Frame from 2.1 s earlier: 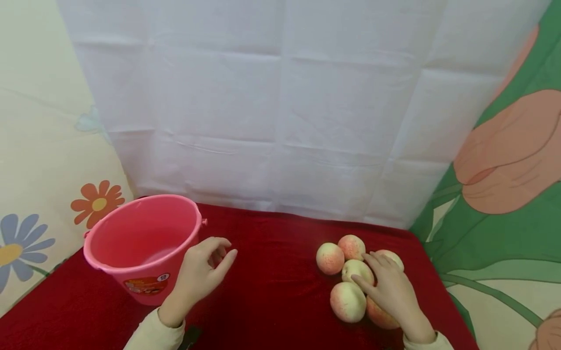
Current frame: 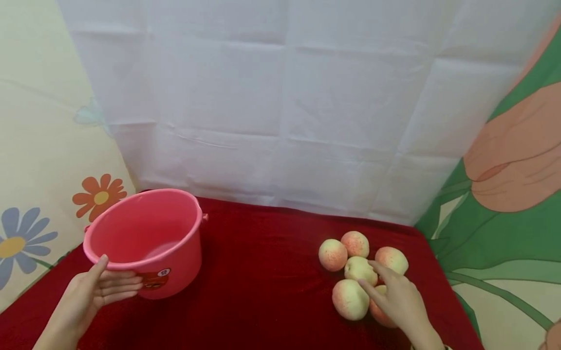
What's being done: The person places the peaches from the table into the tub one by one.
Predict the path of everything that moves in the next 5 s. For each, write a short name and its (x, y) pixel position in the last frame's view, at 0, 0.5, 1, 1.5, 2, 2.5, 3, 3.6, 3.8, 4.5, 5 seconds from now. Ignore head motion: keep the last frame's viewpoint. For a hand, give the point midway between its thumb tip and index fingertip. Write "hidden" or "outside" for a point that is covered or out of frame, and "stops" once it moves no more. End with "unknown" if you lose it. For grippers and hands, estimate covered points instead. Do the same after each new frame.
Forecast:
pink plastic bucket: (146, 242) (146, 242) (146, 242) (146, 242) (144, 242) (144, 241) (151, 233) (173, 228) stops
pink and yellow peach: (386, 307) (386, 307) (386, 307) (386, 307) (386, 307) (386, 307) (386, 307) (384, 304) (384, 304) (385, 284) (385, 264)
left hand: (119, 267) (124, 263) (124, 262) (123, 263) (124, 267) (126, 265) (135, 255) (154, 246) stops
right hand: (366, 274) (366, 274) (374, 285) (380, 301) (377, 310) (376, 310) (377, 310) (380, 308) (380, 307) (381, 285) (383, 265)

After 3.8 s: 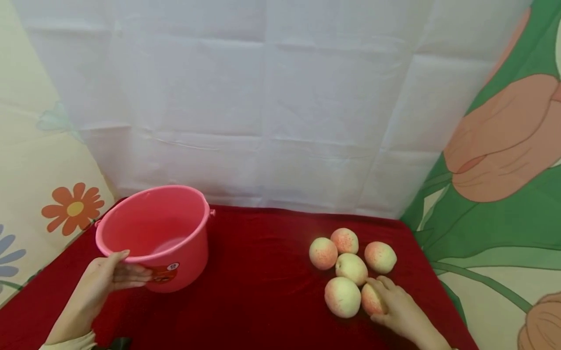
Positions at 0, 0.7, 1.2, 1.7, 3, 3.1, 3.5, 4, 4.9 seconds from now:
pink and yellow peach: (376, 299) (377, 280) (377, 261) (374, 243) (348, 224) (344, 223) (332, 220) (314, 214) (283, 203)
right hand: (372, 303) (373, 281) (374, 262) (371, 243) (345, 223) (342, 222) (330, 218) (310, 212) (279, 201)

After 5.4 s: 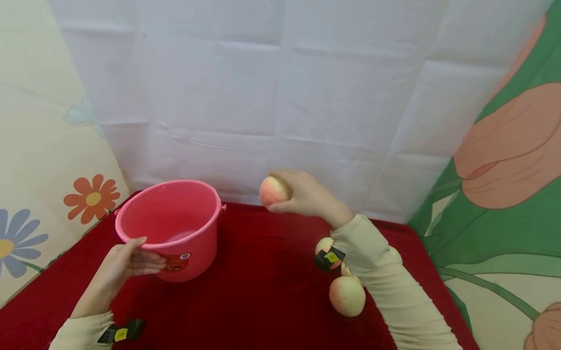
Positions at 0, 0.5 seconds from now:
pink and yellow peach: (275, 193) (260, 190)
right hand: (270, 191) (256, 188)

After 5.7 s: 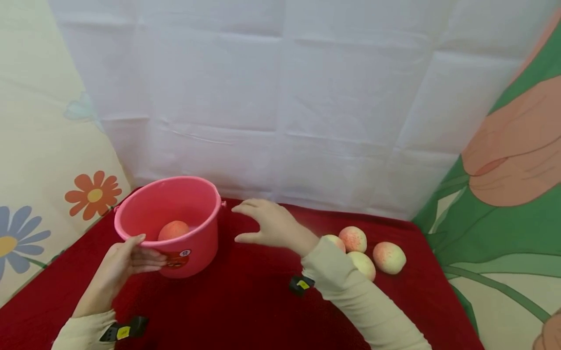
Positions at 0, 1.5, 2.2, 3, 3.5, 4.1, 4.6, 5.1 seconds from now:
right hand: (235, 227) (302, 255) (328, 276) (340, 304) (340, 307) (340, 304) (339, 302) (338, 296)

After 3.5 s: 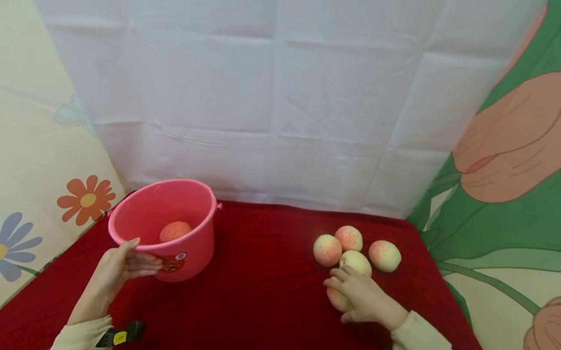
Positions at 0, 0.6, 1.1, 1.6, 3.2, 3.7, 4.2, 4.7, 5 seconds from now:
pale yellow peach with pink blush: (344, 294) (342, 293) (340, 291) (340, 286) (323, 268) (314, 254) (305, 244) (298, 235) (295, 230)
right hand: (337, 306) (337, 303) (336, 301) (335, 295) (319, 276) (308, 262) (299, 251) (291, 241) (289, 236)

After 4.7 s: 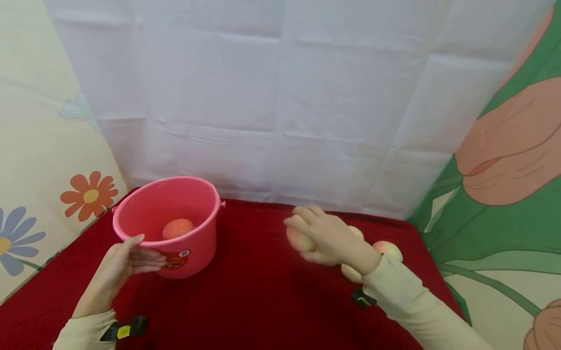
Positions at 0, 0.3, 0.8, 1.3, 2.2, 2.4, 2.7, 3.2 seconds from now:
pale yellow peach with pink blush: (302, 234) (299, 230) (294, 220) (289, 211) (276, 198) (270, 197) (263, 193) (255, 183)
right hand: (295, 241) (293, 235) (286, 225) (282, 216) (270, 204) (264, 202) (255, 198) (247, 186)

